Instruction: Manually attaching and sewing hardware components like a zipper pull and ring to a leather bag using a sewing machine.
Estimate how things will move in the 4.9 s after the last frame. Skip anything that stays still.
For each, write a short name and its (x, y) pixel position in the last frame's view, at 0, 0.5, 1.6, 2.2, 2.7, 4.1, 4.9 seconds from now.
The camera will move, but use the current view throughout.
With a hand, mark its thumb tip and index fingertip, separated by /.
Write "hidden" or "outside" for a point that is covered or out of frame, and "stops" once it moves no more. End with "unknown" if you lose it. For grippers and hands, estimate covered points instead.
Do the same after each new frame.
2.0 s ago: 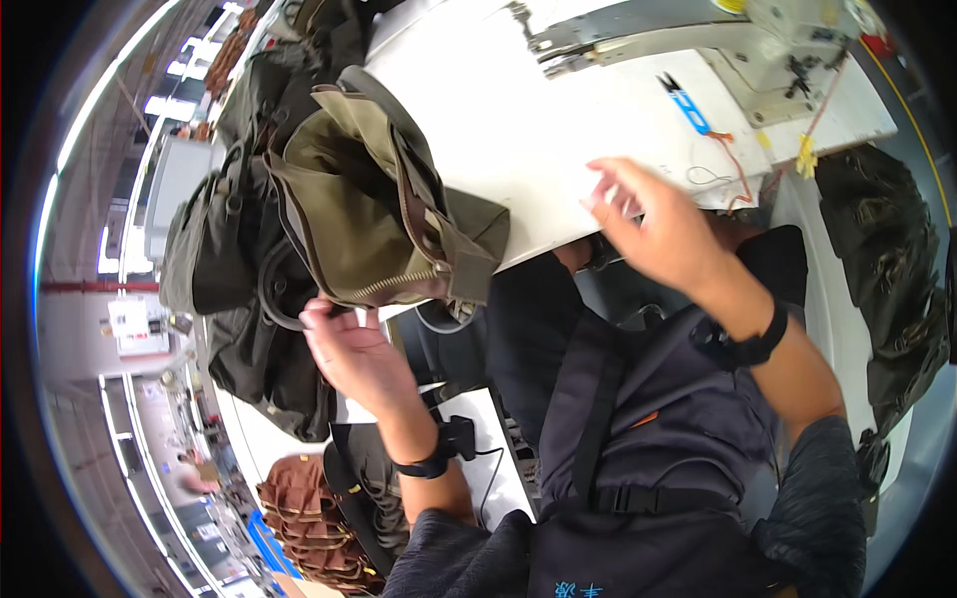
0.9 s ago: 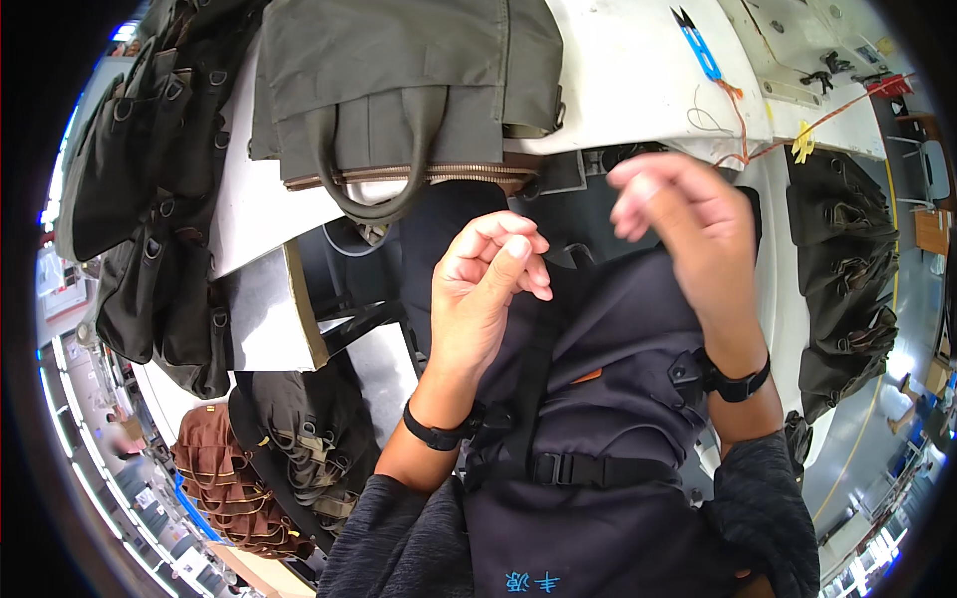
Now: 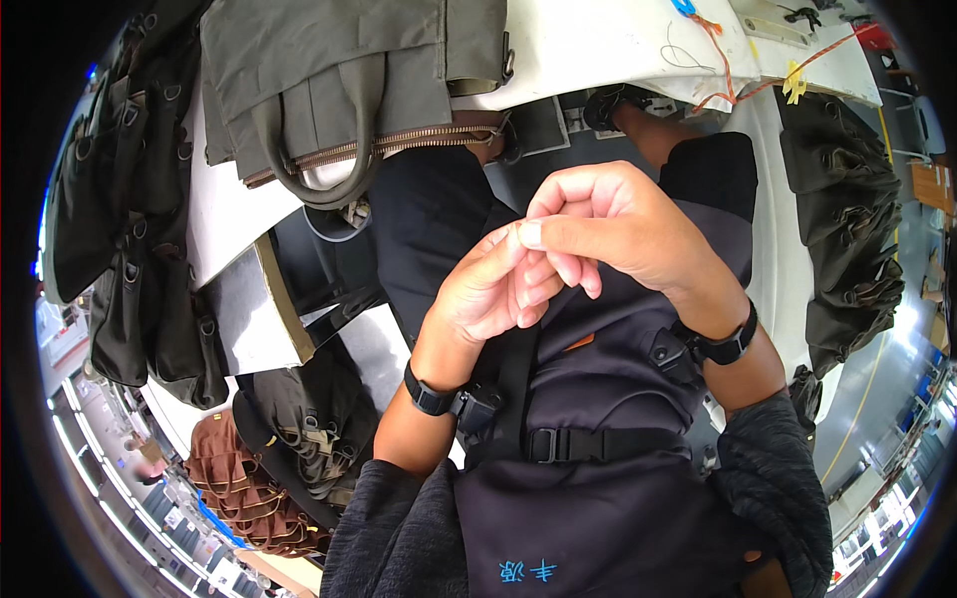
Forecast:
olive green zippered bag: (351, 78) (351, 78) (351, 78) (351, 78) (351, 78) (344, 68) (330, 124)
left hand: (513, 224)/(563, 267) (510, 208)/(553, 249) (532, 237)/(526, 225) (488, 205)/(519, 199) (490, 200)/(520, 202) (383, 113)/(403, 39) outside
right hand: (529, 227)/(532, 242) (538, 211)/(537, 224) (545, 225)/(561, 198) (555, 198)/(553, 202) (548, 202)/(548, 206) (442, 123)/(444, 113) outside

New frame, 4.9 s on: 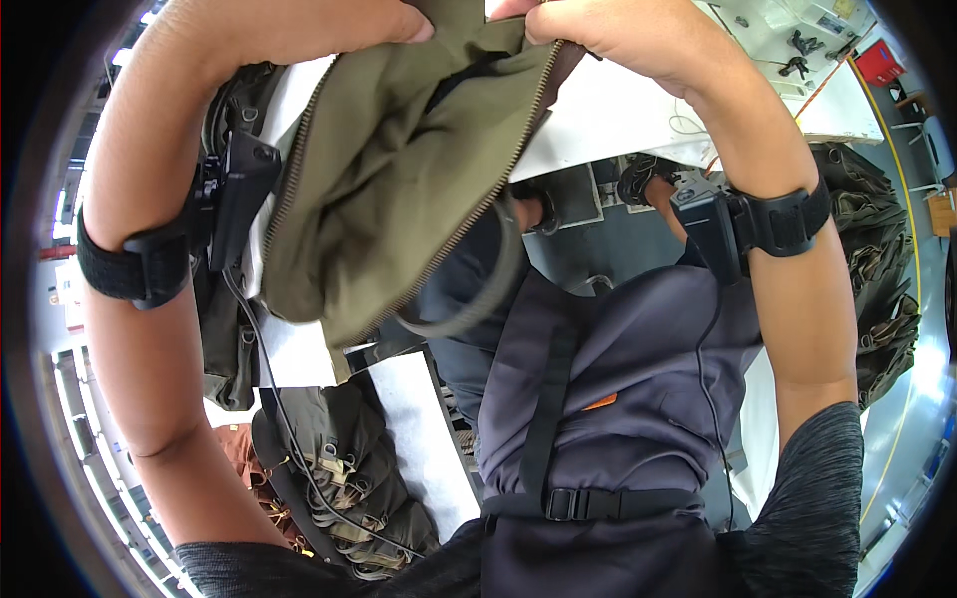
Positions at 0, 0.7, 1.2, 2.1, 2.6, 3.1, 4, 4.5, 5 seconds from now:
olive green zippered bag: (411, 164) (411, 145) (428, 155) (428, 117) (424, 102) (395, 135) outside outside outside
left hand: (440, 23)/(442, 11) (466, 6)/outside outside (588, 247)/(583, 170) (377, 117)/(443, 83) (340, 181)/(393, 148) outside outside outside
right hand: (538, 22)/(497, 24) outside/(533, 12) (525, 5)/(542, 16) (537, 63)/(563, 64) (563, 131)/(547, 78) (501, 241)/(491, 220) outside outside outside

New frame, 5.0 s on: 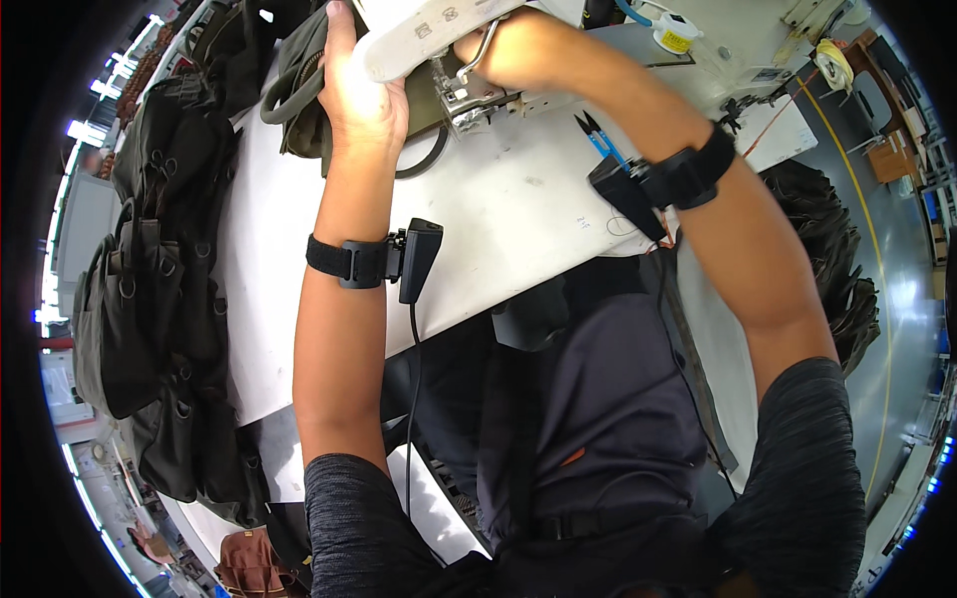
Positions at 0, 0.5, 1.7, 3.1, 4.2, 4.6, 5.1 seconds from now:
olive green zippered bag: (321, 90) (327, 103) (345, 137) (362, 121) (344, 129) (349, 134) (345, 145)
left hand: (341, 13)/outside (319, 33)/(360, 5) (342, 124)/(384, 79) (436, 84)/(472, 74) (435, 120)/(425, 102) (430, 111)/(444, 112) (456, 189)/(443, 191)
right hand: (447, 43)/(450, 48) (470, 46)/(453, 43) (490, 78)/(504, 85) (488, 72)/(484, 49) (477, 52)/(500, 62) (481, 46)/(508, 55) (467, 51)/(488, 49)

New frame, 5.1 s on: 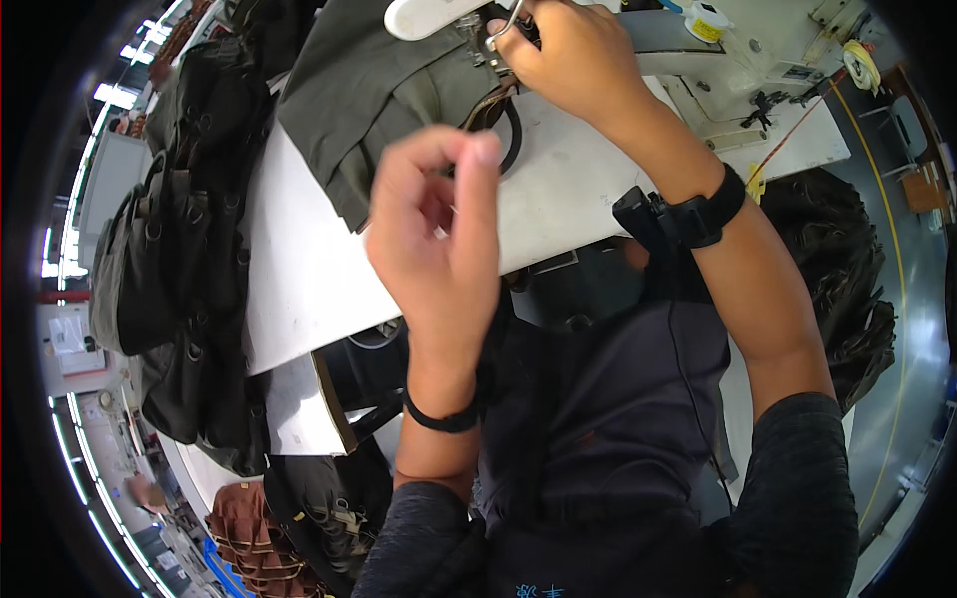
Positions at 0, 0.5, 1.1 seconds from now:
olive green zippered bag: (381, 105) (391, 79) (383, 89)
left hand: (485, 147)/(472, 148) (508, 94)/(491, 96) (440, 77)/(435, 70)

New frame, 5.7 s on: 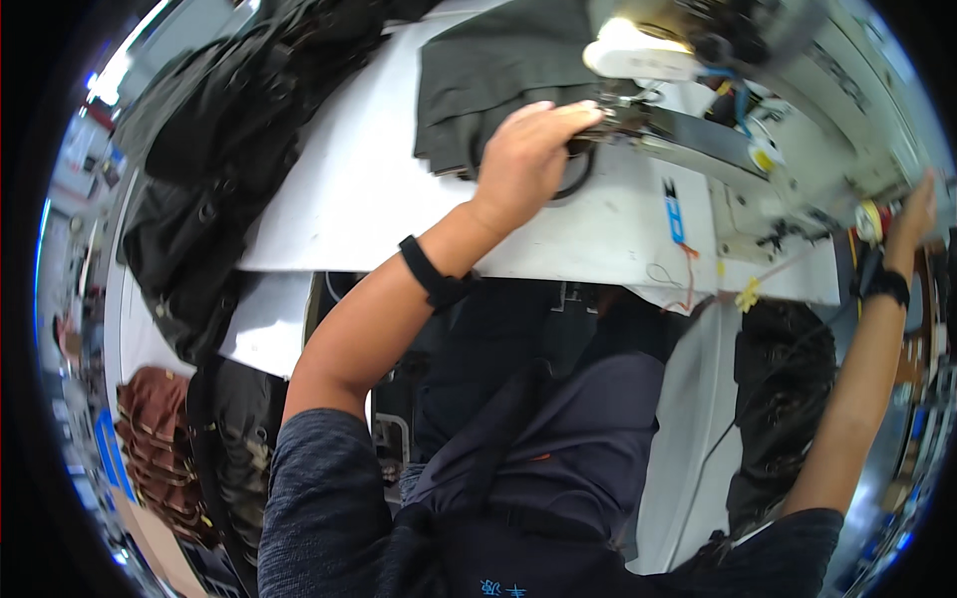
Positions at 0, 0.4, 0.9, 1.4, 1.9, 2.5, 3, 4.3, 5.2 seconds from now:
olive green zippered bag: (493, 90) (513, 89) (508, 98) (511, 84) (512, 82) (509, 83) (504, 84) stops
left hand: (559, 137)/(595, 115) (557, 133)/(596, 113) (538, 139)/(577, 121) (548, 144)/(594, 119) (552, 141)/(590, 118) (540, 156)/(581, 124) (543, 150)/(588, 125) (561, 136)/(584, 124) (564, 127)/(584, 122)
right hand: (928, 171)/(923, 173) (868, 246)/(857, 221) (622, 94)/(631, 108) (642, 133)/(653, 129) (604, 136)/(587, 145) (597, 137)/(588, 140) (606, 133)/(596, 149) (631, 106)/(623, 115) (626, 97)/(616, 113)

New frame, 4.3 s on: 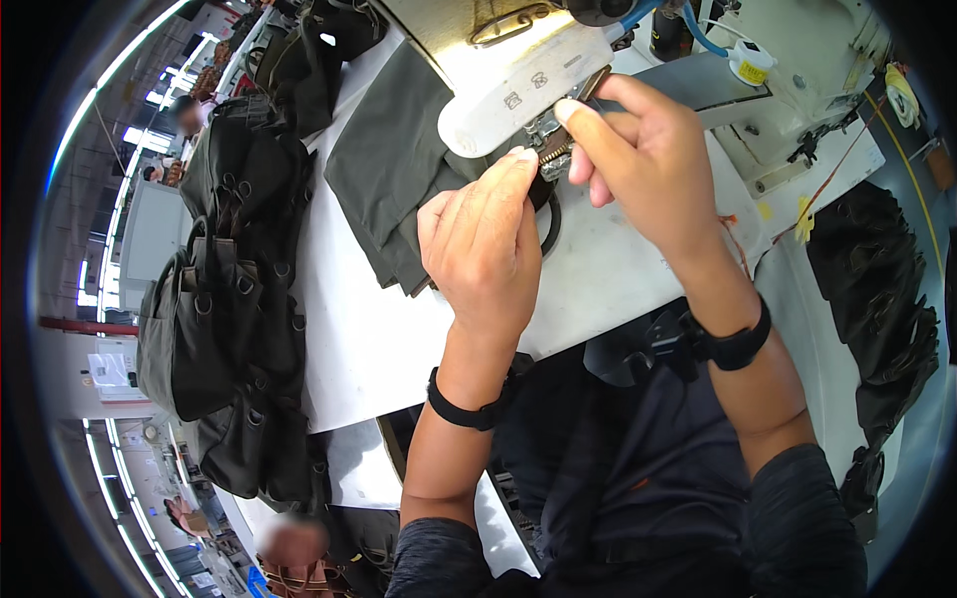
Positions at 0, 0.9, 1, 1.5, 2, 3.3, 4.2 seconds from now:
left hand: (514, 189)/(528, 164) (512, 178)/(527, 163) (511, 177)/(527, 161) (507, 168)/(525, 156) stops
right hand: (567, 111)/(566, 123) (554, 104)/(555, 129) (561, 106)/(568, 135) (553, 101)/(564, 132) (562, 99)/(583, 138) stops

